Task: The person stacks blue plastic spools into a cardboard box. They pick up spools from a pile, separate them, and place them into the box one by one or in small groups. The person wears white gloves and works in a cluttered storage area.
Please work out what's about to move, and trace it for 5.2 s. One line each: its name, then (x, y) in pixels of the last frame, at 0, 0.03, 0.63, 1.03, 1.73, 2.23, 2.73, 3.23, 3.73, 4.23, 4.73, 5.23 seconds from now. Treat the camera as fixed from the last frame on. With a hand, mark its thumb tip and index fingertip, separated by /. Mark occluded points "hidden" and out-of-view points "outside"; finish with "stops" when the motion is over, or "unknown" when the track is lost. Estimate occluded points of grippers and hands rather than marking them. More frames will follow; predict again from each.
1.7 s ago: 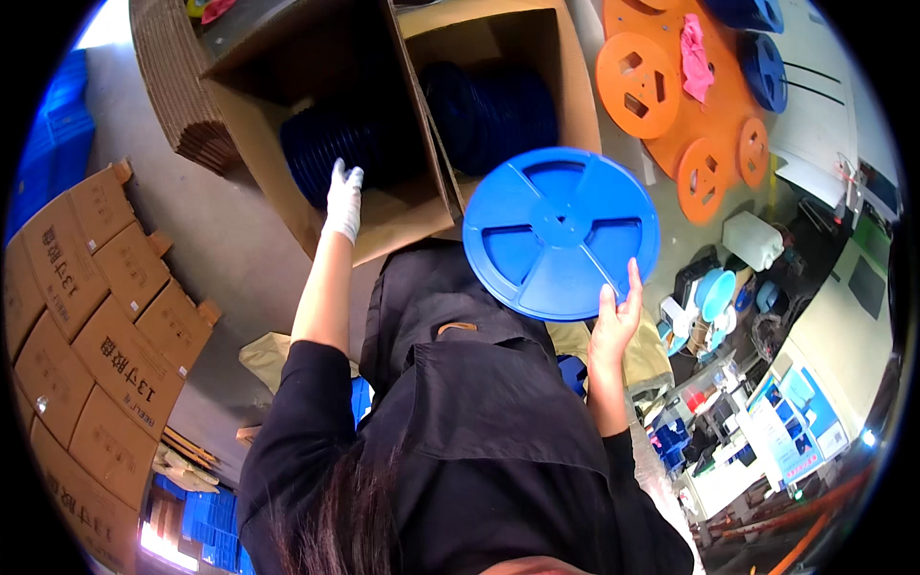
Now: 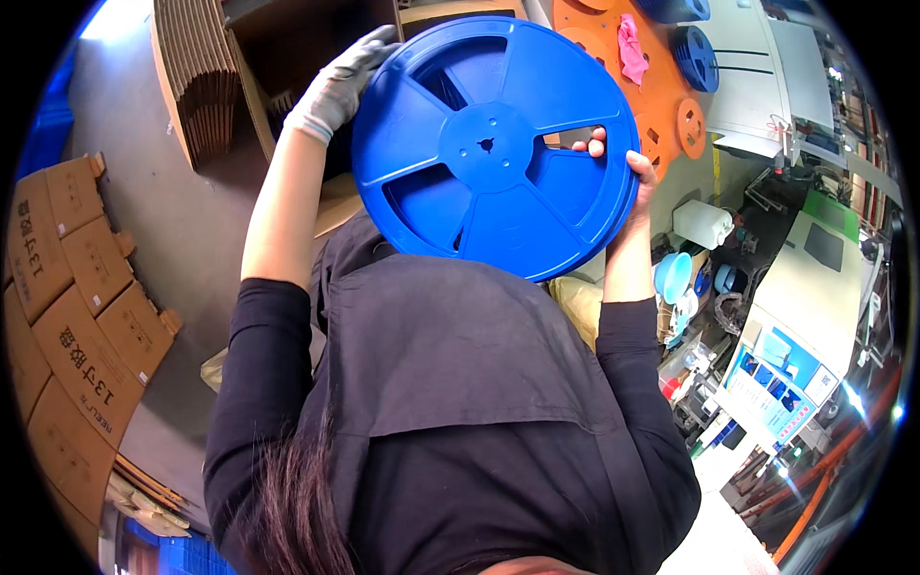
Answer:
blue plastic spool disc: (490, 147) (492, 145) (491, 83) (345, 87) (333, 102) (240, 113) (239, 136) (257, 137) (372, 88) (363, 97) (364, 107) (317, 181)
blue plastic spool disc: (497, 155) (499, 155) (505, 119) (515, 112) (534, 113) (551, 103) (550, 78) (571, 81) (399, 69) (359, 88) (360, 92) (333, 170)
left hand: (372, 42)/(390, 32) (360, 43)/(378, 33) (421, 108)/(401, 79) (385, 116)/(386, 80) (302, 138)/(381, 106) (211, 172)/(281, 111) (220, 182)/(284, 129) (238, 180)/(304, 133) (394, 118)/(438, 102) (333, 128)/(404, 103) (335, 124)/(397, 96) (349, 184)/(349, 173)
right hand: (636, 155)/(603, 133) (633, 156)/(603, 135) (606, 157)/(583, 123) (585, 171)/(565, 124) (642, 156)/(614, 130) (653, 171)/(641, 148) (654, 146)/(641, 126) (663, 160)/(662, 142) (395, 235)/(388, 150) (515, 156)/(517, 119) (571, 130)/(564, 112) (465, 128)/(461, 120)

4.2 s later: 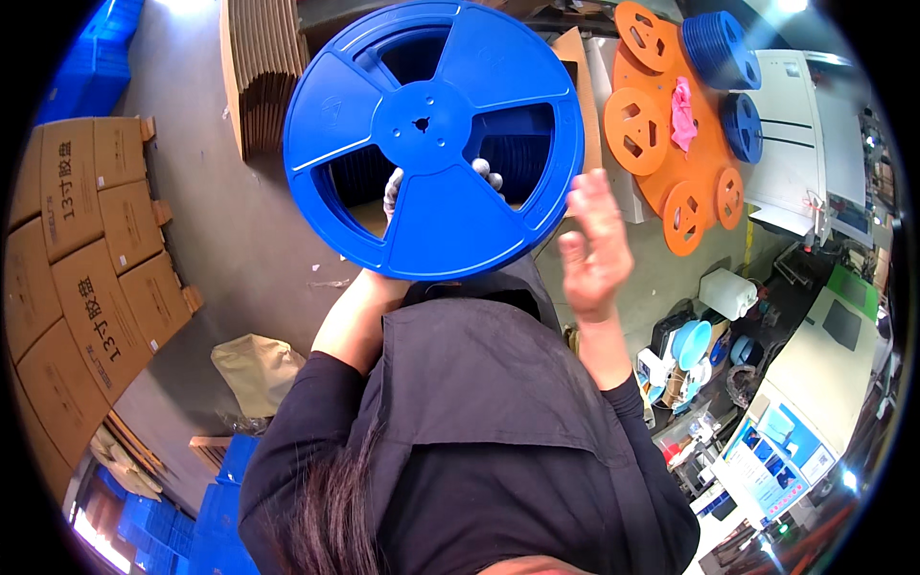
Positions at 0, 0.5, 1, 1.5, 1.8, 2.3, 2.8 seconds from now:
blue plastic spool disc: (430, 139) (428, 147) (368, 205) (360, 240) (360, 223) (357, 124) (378, 101)
blue plastic spool disc: (427, 129) (426, 131) (385, 197) (380, 235) (380, 220) (372, 122) (392, 100)
blue plastic spool: hidden hidden hidden (435, 117) (437, 111) (441, 75) hidden
left hand: (397, 164)/(467, 152) (398, 159)/(460, 142) (399, 215)/(400, 201) (393, 256)/(395, 251) (392, 238)/(395, 234) (388, 137)/(384, 130) (400, 102)/(395, 97)
right hand: (564, 227)/(572, 192) (618, 201)/(613, 181) (517, 179)/(514, 170) (431, 82)/(437, 76) (436, 71)/(442, 62) (451, 69)/(452, 56) (446, 77)/(446, 63)

